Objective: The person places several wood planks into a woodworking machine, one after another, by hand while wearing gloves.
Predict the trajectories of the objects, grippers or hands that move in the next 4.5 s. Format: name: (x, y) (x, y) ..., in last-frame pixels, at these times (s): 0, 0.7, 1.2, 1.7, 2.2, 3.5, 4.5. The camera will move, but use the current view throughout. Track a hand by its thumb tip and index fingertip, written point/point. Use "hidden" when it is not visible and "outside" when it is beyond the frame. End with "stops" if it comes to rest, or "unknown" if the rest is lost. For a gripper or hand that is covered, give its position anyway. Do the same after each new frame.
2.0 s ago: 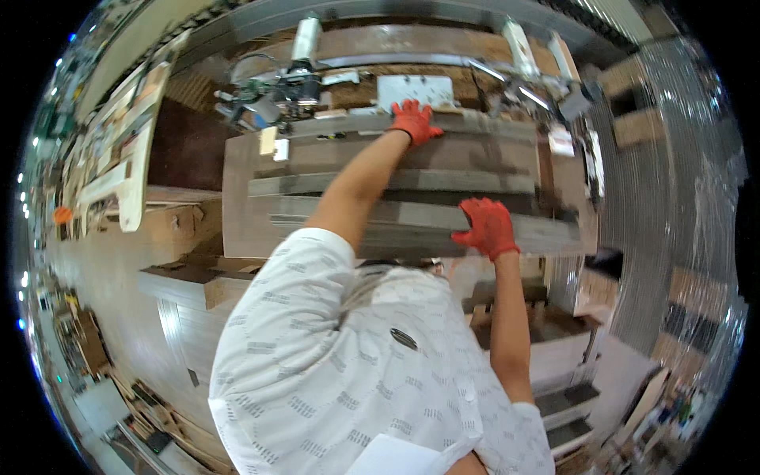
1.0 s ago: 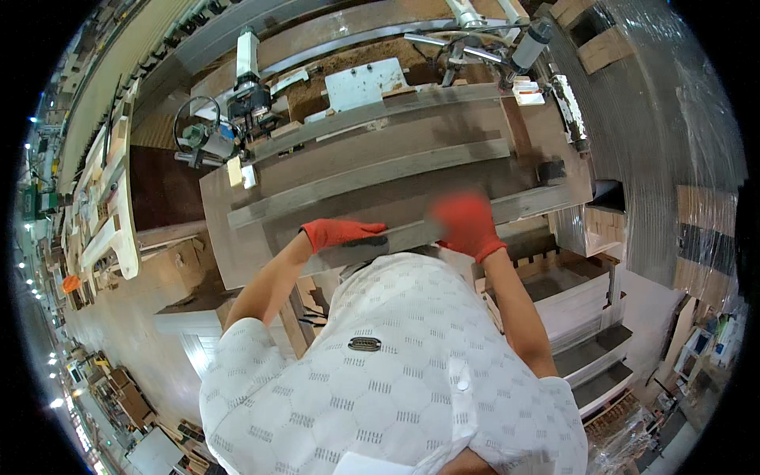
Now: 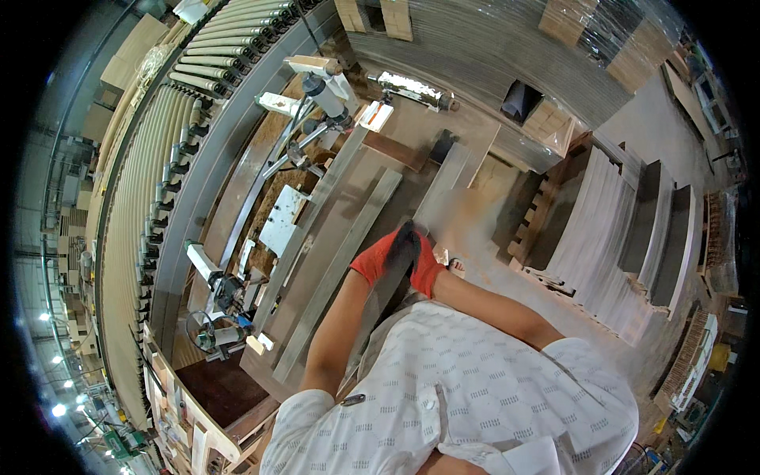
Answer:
long grey wood plank: (304, 223) (304, 230) (315, 230) (348, 243) (339, 276) stops
long grey wood plank: (418, 232) (375, 283) (375, 283) (375, 283) (372, 292) (301, 231) (299, 231)
left hand: (409, 242)/(416, 227) (308, 232)/(290, 228) (310, 249)/(295, 240) (341, 264)/(325, 245) (333, 301)/(318, 283) (306, 244)/(292, 237) (309, 237)/(292, 233)
right hand: (410, 229)/(394, 234) (377, 273)/(374, 244) (388, 302)/(366, 285) (390, 299)/(368, 281) (392, 295)/(371, 280) (376, 272)/(369, 251) (393, 276)/(378, 271)

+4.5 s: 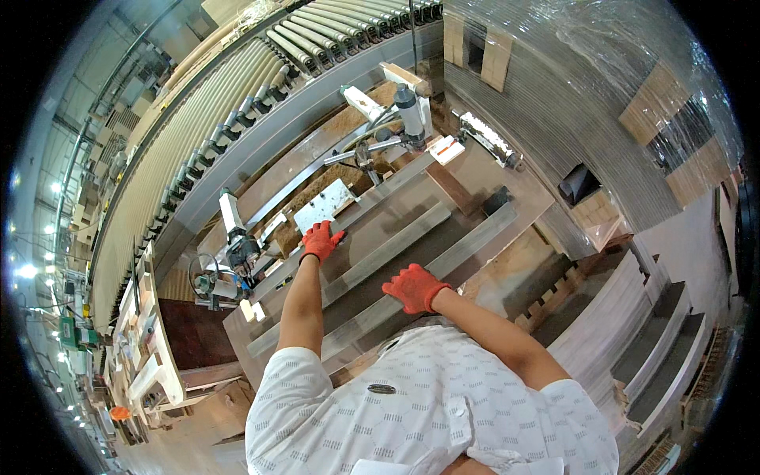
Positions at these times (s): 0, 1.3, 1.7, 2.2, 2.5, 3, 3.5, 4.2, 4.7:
long grey wood plank: (337, 223) (343, 226) (343, 225) (345, 225) (343, 230) (343, 223) (358, 277) (353, 284) (353, 284)
long grey wood plank: (401, 299) (401, 299) (401, 299) (401, 299) (401, 299) (401, 299) (397, 305) (351, 247) (337, 228)
left hand: (344, 233)/(329, 222) (349, 230)/(333, 221) (350, 229)/(333, 220) (350, 231)/(332, 223) (346, 235)/(332, 225) (340, 236)/(328, 224) (342, 294)/(332, 276) (342, 272)/(329, 253) (326, 246)/(319, 233)
right hand: (408, 301)/(396, 291) (408, 306)/(395, 288) (408, 305)/(395, 287) (408, 305)/(396, 288) (410, 306)/(397, 290) (409, 308)/(396, 289) (406, 314)/(390, 292) (379, 270)/(374, 248) (396, 288)/(396, 271)

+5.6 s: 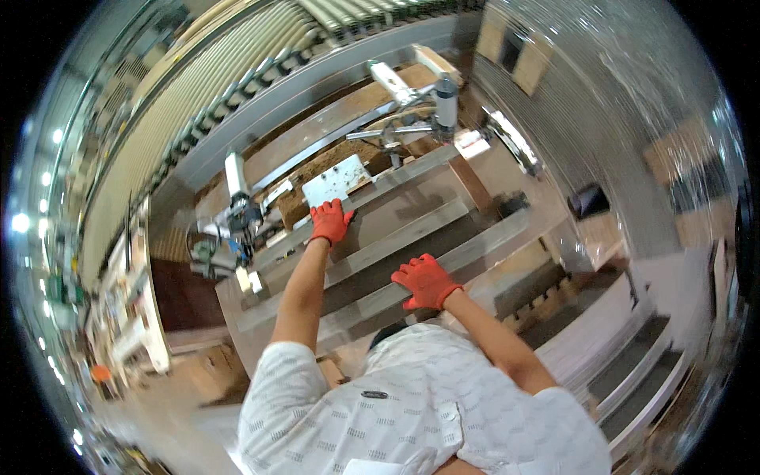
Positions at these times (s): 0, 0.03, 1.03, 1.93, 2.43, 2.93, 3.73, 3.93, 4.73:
long grey wood plank: (351, 202) (352, 201) (345, 205) (354, 201) (353, 206) (357, 201) (354, 194) (354, 195) (387, 210)
left hand: (355, 213)/(339, 204) (356, 212)/(339, 203) (365, 206)/(343, 197) (372, 203)/(352, 194) (368, 205)/(348, 196) (366, 207)/(348, 200) (347, 210)/(341, 194) (348, 212)/(342, 196) (395, 221)/(393, 194)
right hand: (406, 305)/(400, 279) (408, 303)/(401, 278) (413, 296)/(403, 276) (419, 294)/(408, 273) (414, 292)/(402, 268) (421, 302)/(407, 283) (411, 295)/(403, 279) stops

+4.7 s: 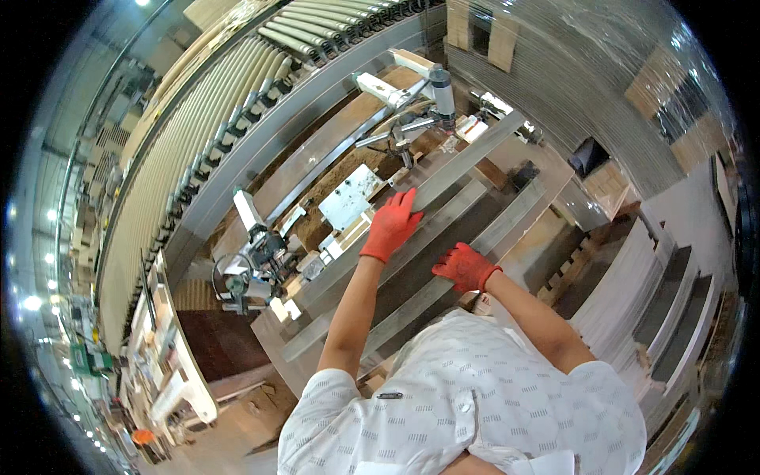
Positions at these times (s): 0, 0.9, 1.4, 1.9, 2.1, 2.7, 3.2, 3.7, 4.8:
long grey wood plank: (404, 211) (383, 273) (381, 266) stops
long grey wood plank: (435, 291) (434, 292) (416, 269) (358, 227) (359, 222) (370, 212) (360, 220) (362, 219) (352, 214)
left hand: (417, 217)/(408, 192) (375, 295)/(367, 271) (411, 300)/(391, 270) (358, 245)/(343, 232) (356, 239)/(344, 225) (377, 221)/(357, 218) (375, 219)/(348, 218) (377, 222)/(352, 217) (373, 211)/(349, 207)
right hand: (454, 287)/(437, 272) (447, 296)/(434, 276) (427, 283)/(411, 260) (432, 279)/(427, 257) (437, 284)/(434, 261) (449, 289)/(437, 273) (446, 287)/(432, 271) (447, 290)/(433, 274) (444, 279)/(430, 263)

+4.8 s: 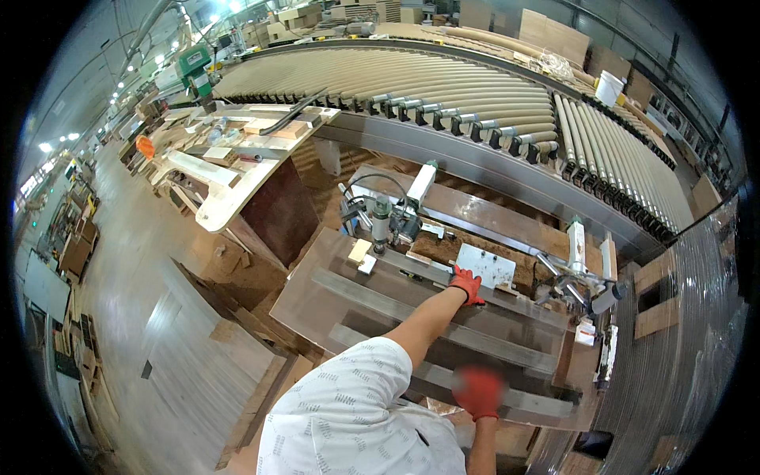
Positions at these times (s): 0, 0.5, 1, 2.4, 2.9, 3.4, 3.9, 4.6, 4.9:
long grey wood plank: (475, 289) (477, 294) (470, 296) (443, 327) stops
long grey wood plank: (451, 380) (451, 380) (451, 380) (453, 386) (476, 370) (476, 305) (477, 294) stops
left hand: (483, 304)/(475, 280) (484, 307)/(477, 283) (470, 304)/(472, 286) (421, 337)/(435, 318) (443, 370)/(460, 347) (458, 307)/(460, 291) (458, 296)/(462, 279) (470, 299)/(462, 278) (479, 304)/(470, 275)
right hand: (455, 394)/(464, 376) (457, 398)/(466, 378) (452, 397)/(460, 379) (446, 397)/(458, 377) (461, 378)/(476, 362) (456, 383)/(474, 369) (443, 395)/(461, 378) stops

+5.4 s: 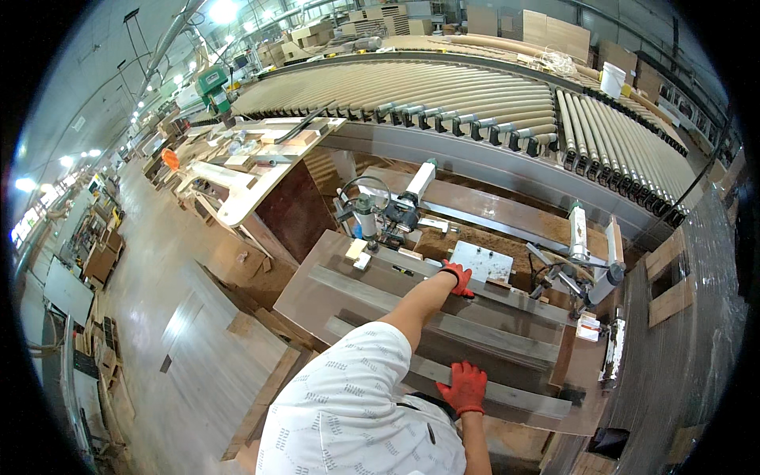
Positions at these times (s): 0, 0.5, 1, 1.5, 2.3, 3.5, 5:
long grey wood plank: (471, 286) (472, 281) (476, 286) (473, 284) (471, 279) (429, 318) hidden
left hand: (472, 297)/(465, 273) (473, 295)/(467, 272) (480, 298)/(477, 272) (470, 294)/(464, 273) (462, 286)/(467, 269) (410, 318)/(420, 296) (315, 253)/(332, 255)
right hand: (439, 384)/(455, 370) (442, 383)/(458, 367) (444, 386)/(460, 366) (438, 385)/(455, 369) (438, 380)/(455, 365) (574, 343)/(562, 333) (581, 360)/(576, 349)

